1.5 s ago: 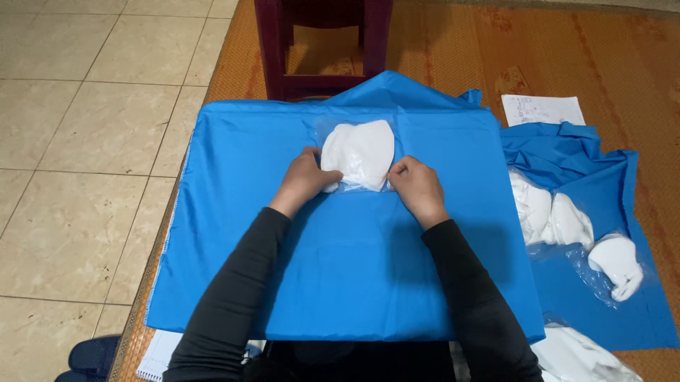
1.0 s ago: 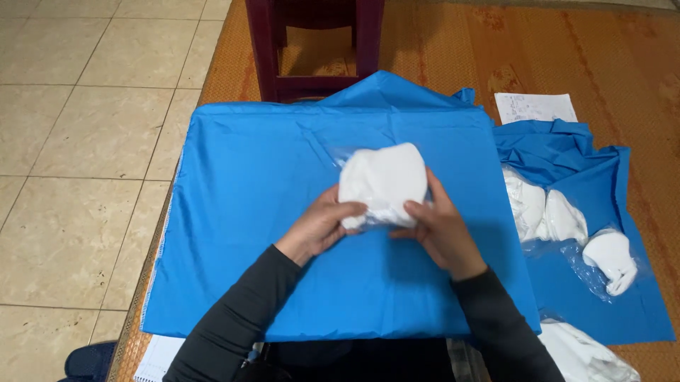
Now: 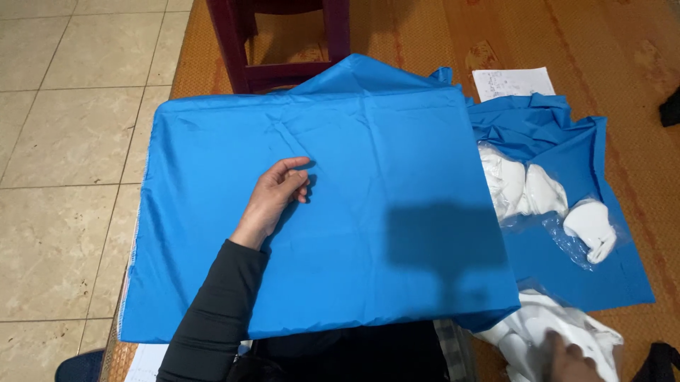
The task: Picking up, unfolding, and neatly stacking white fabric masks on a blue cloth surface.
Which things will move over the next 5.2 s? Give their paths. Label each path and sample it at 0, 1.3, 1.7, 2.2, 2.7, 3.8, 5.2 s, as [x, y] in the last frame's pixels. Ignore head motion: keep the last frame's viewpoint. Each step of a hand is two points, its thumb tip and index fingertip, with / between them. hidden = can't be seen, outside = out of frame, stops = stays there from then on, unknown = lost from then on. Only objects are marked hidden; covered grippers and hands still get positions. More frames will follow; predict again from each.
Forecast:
clear plastic bag: hidden hidden [562, 176] [368, 188] [363, 180] [363, 182] [340, 170]
stack of white masks: hidden hidden [560, 175] [362, 188] [357, 180] [356, 182] [337, 173]
left hand: [305, 173]/[310, 162] [305, 175]/[306, 159] [307, 173]/[312, 160] [334, 195]/[328, 171] [329, 187]/[321, 174] [330, 187]/[323, 174] [301, 159]/[288, 132]
right hand: [544, 364]/[553, 329] [490, 212]/[518, 208] [554, 192]/[590, 182] [503, 166]/[504, 135] [530, 228]/[534, 232] [490, 267]/[495, 247] [358, 172]/[366, 145]

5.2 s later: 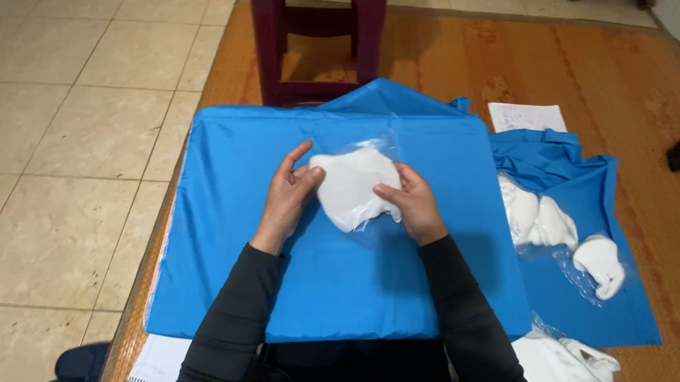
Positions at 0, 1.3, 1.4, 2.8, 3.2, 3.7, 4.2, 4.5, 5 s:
clear plastic bag: [358, 185] [346, 164] [352, 157] [240, 156] stops
stack of white masks: [356, 188] [338, 175] [345, 178] [435, 148] stops
white fabric mask: hidden hidden hidden hidden [439, 141] [372, 143] [347, 163] [349, 169] [349, 173]
left hand: [320, 172]/[307, 147] [324, 150]/[330, 140] [333, 142]/[340, 130] [282, 186]/[286, 146] [317, 184]/[327, 161] [347, 176]/[326, 139] [311, 174]/[318, 165] [309, 181]/[319, 171] [311, 185]/[318, 169]
right hand: [372, 187]/[381, 163] [345, 194]/[359, 158] [339, 200]/[354, 163] [458, 156]/[479, 139] [463, 154]/[477, 139] [409, 156]/[410, 148] [383, 173]/[380, 156] [379, 179]/[376, 171] [436, 155]/[437, 142]

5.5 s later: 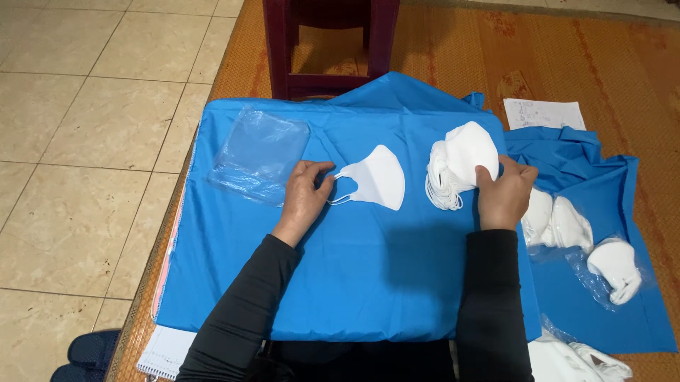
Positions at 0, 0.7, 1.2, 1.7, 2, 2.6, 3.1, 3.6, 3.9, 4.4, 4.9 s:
white fabric mask: [470, 153] [478, 151] [394, 157] [375, 170] [374, 174] stops
left hand: [330, 178]/[331, 166] [331, 180]/[332, 167] [354, 187]/[342, 145] [331, 177]/[335, 163] [330, 181]/[332, 167] [330, 184]/[333, 172] [338, 178]/[331, 167] [336, 178]/[331, 168] [335, 178]/[331, 168] [335, 179]/[331, 168] [340, 177]/[336, 163]
right hand: [481, 169]/[501, 161] [502, 167]/[511, 156] [429, 169]/[431, 160] [401, 180]/[403, 157] [399, 183]/[395, 167] [402, 185]/[396, 177] [474, 168]/[503, 161] [498, 168]/[507, 152] [497, 170]/[503, 151] [496, 172]/[505, 155] [499, 157]/[503, 150]

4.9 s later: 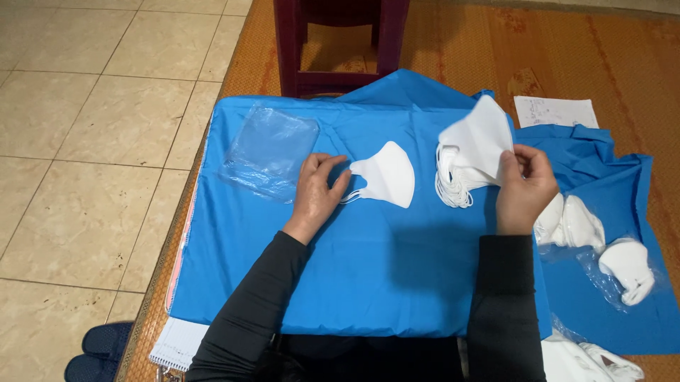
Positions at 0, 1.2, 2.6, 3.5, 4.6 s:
white fabric mask: [480, 138] [385, 172] [386, 175] hidden hidden
white fabric mask: hidden hidden [484, 153] [400, 169] [399, 194]
right hand: [509, 154]/[514, 147] [414, 179]/[410, 160] [496, 168]/[511, 159] [420, 177]/[423, 150] [487, 163]/[492, 148]

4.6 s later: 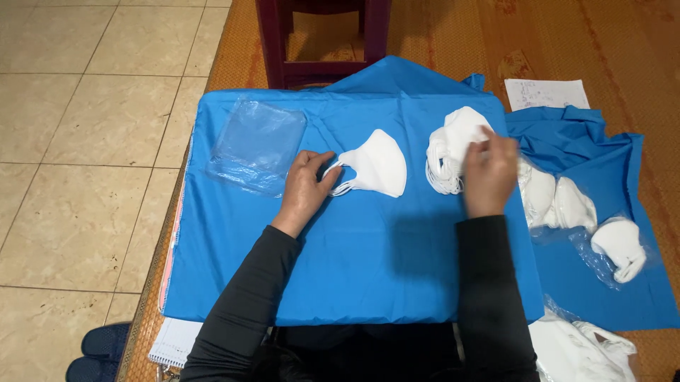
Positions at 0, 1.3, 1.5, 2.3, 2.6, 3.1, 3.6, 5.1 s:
white fabric mask: hidden [387, 141] [381, 151] [376, 164] [379, 163] [379, 163] [379, 163] hidden
white fabric mask: hidden hidden hidden hidden hidden [471, 136] [475, 135] [376, 161]
left hand: [339, 172]/[332, 155] [354, 174]/[340, 133] [332, 163]/[332, 143] [332, 176]/[337, 160] [341, 172]/[335, 156] [337, 169]/[334, 155] [338, 171]/[335, 155] [340, 179]/[338, 157]
right hand: [477, 146]/[481, 130] [419, 159]/[422, 135] [410, 164]/[414, 136] [403, 173]/[393, 163] [457, 146]/[456, 132] [481, 156]/[503, 144] [499, 152]/[510, 134] [402, 172]/[399, 158]

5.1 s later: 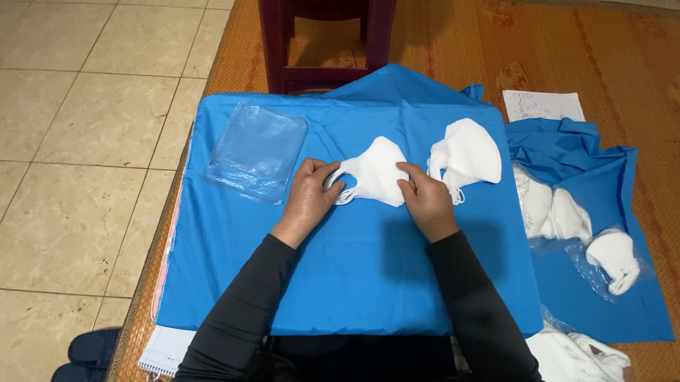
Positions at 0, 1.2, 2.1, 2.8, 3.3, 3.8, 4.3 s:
white fabric mask: [378, 171] [369, 182] [369, 182] hidden hidden hidden hidden
white fabric mask: hidden [464, 147] [355, 147] [369, 161] [375, 168] [381, 178] [381, 178]
left hand: [340, 186]/[338, 164] [337, 176]/[333, 161] [349, 176]/[344, 145] [335, 177]/[336, 159] [339, 188]/[336, 169] [340, 182]/[334, 164] [341, 180]/[333, 163]
right hand: [402, 181]/[399, 167] [491, 164]/[501, 158] [408, 180]/[418, 143] [403, 181]/[404, 155] [403, 186]/[397, 168] [458, 158]/[460, 142] [478, 169]/[501, 156]

